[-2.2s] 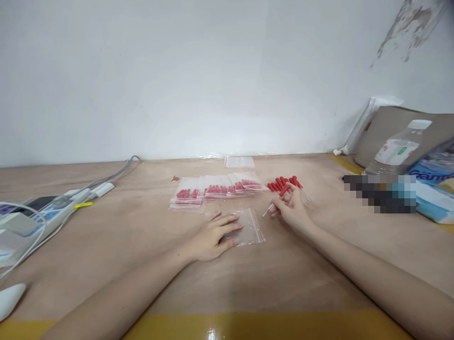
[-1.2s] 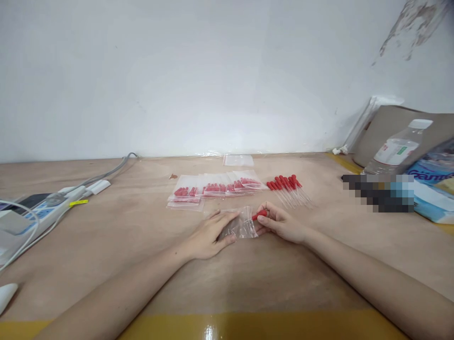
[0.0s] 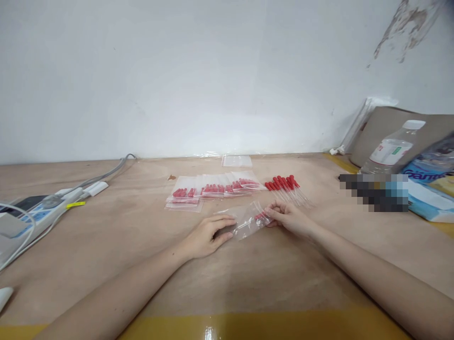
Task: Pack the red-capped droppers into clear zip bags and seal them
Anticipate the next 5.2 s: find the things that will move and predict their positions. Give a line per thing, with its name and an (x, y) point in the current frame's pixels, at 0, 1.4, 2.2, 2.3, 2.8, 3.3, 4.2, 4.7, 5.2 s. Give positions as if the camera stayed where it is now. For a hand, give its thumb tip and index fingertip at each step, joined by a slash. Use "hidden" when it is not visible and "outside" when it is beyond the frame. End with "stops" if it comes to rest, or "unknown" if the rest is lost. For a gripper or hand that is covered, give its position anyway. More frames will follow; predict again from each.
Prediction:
red-capped dropper: (261, 216) (254, 227) (254, 227) (254, 227) (255, 226) (254, 226) (257, 233) stops
red-capped dropper: hidden (281, 179) (270, 213) (266, 215) (257, 220) (256, 222) (256, 227) stops
red-capped dropper: hidden hidden hidden hidden hidden hidden (271, 186) (269, 185) (286, 192)
right hand: (265, 209)/(267, 214) (275, 189)/(279, 172) (268, 212)/(273, 212) (265, 213)/(271, 213) (260, 216)/(258, 217) (259, 214)/(260, 219) (268, 208)/(275, 213) (274, 192)/(272, 187) (277, 195)/(286, 185)

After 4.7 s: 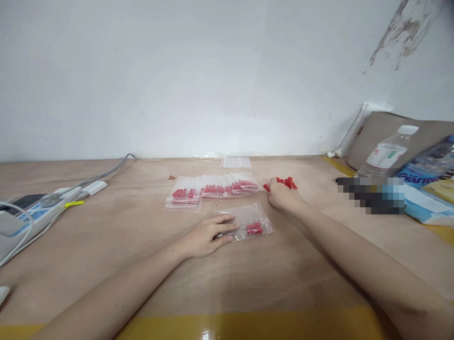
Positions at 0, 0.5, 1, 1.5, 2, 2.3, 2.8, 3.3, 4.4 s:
red-capped dropper: (267, 187) (284, 194) (270, 209) (253, 220) (253, 224) stops
red-capped dropper: hidden hidden hidden (275, 186) (275, 186) (274, 185) (280, 196) (271, 205) (253, 219)
left hand: (232, 238)/(241, 227) (232, 239)/(241, 226) (232, 239)/(242, 216) (233, 239)/(241, 220) (232, 236)/(228, 233) (232, 238)/(236, 225) (233, 237)/(240, 219) (233, 238)/(241, 218) (232, 238)/(240, 223)
right hand: (272, 194)/(271, 189) (275, 197)/(284, 186) (264, 212)/(264, 209) (260, 215)/(262, 212) (281, 192)/(281, 188) (280, 189)/(281, 184) (270, 200)/(279, 195) (260, 209)/(269, 205) (276, 193)/(274, 194)

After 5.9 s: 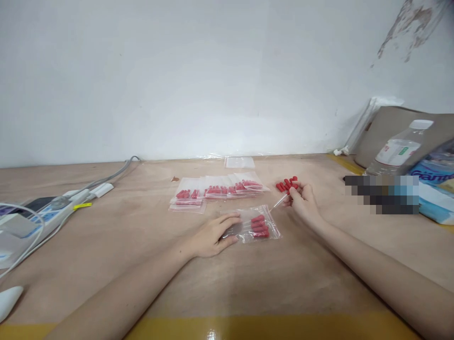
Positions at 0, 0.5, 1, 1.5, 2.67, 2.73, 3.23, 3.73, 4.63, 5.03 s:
clear zip bag: (253, 225) (252, 224) (252, 223) (253, 223) (261, 183) stops
clear zip bag: hidden hidden hidden hidden (189, 206) (189, 206) (189, 206) (207, 208) (245, 213) (244, 214)
red-capped dropper: (292, 192) (264, 211) (255, 213) (252, 214) hidden hidden hidden hidden hidden hidden
left hand: (237, 238)/(245, 222) (237, 239)/(245, 220) (237, 238)/(245, 219) (237, 238)/(246, 220) (183, 198)/(181, 197) (183, 199)/(181, 198) (175, 188)/(173, 188) unknown
right hand: (287, 189)/(292, 185) (263, 211)/(268, 209) (259, 213)/(259, 212) (261, 207)/(261, 210) (260, 194)/(263, 196) (259, 197)/(262, 199) (258, 201)/(261, 200) (258, 201)/(261, 201) (285, 192)/(284, 190) (286, 187)/(285, 181)

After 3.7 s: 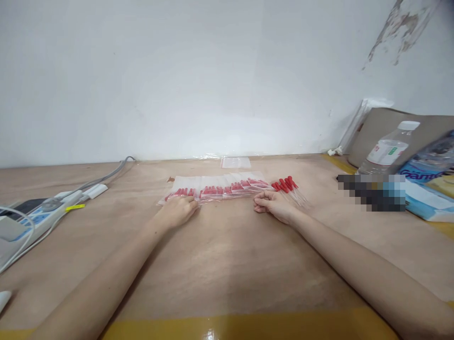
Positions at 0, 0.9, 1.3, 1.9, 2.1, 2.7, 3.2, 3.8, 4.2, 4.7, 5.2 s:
clear zip bag: (203, 209) (241, 213) (240, 214) (243, 224) (244, 223) (245, 220) (246, 221) stops
red-capped dropper: (275, 186) (276, 186) (278, 182) (282, 193) (279, 196) (266, 211) (256, 220) (254, 229) stops
red-capped dropper: hidden hidden hidden hidden hidden hidden (278, 186) (278, 186) (279, 181) (284, 192) (269, 201)
right hand: (253, 201)/(256, 201) (280, 191)/(280, 190) (281, 186)/(280, 180) (273, 197)/(284, 188) (270, 199)/(281, 193) (263, 216)/(266, 213) (260, 220)/(256, 221) (279, 191)/(280, 192) (279, 186)/(282, 189) (275, 195)/(285, 187) (270, 202)/(274, 200)

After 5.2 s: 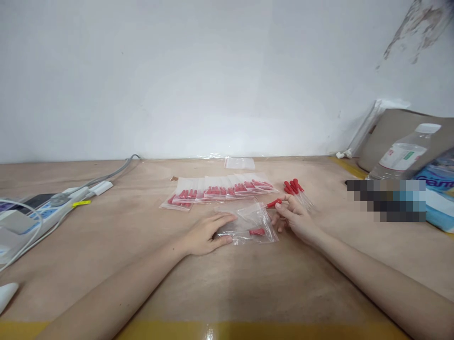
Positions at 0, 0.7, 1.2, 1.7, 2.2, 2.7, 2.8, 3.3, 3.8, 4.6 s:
red-capped dropper: (274, 204) (273, 211) (257, 228) (256, 227) (256, 227) (256, 227) (256, 227) hidden hidden hidden
red-capped dropper: hidden hidden (289, 189) (288, 187) (290, 189) (275, 204) (271, 208) (253, 221) stops
right hand: (275, 205)/(279, 203) (275, 214)/(278, 210) (264, 222)/(268, 231) (290, 191)/(293, 193) (285, 192)/(294, 182) (273, 202)/(279, 201) (270, 208)/(275, 207) (258, 222)/(258, 223) (290, 191)/(295, 190) (275, 198)/(284, 190)

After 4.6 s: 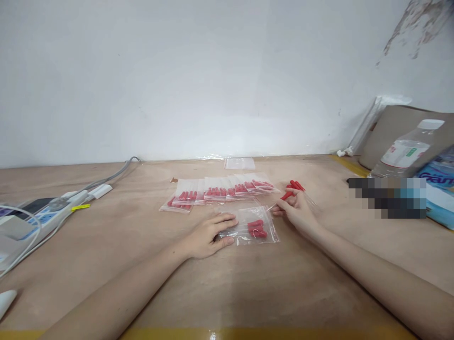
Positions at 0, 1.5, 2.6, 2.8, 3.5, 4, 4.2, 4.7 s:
red-capped dropper: (287, 196) (253, 220) stops
red-capped dropper: hidden (290, 190) (285, 193) (292, 197) (294, 204) (292, 204) (287, 205) (282, 202)
right hand: (276, 199)/(285, 190) (299, 192)/(299, 190) (283, 195)/(284, 188) (281, 197)/(284, 194) (289, 207)/(290, 211) (286, 207)/(285, 211) (281, 210)/(274, 211) (274, 209)/(273, 208)

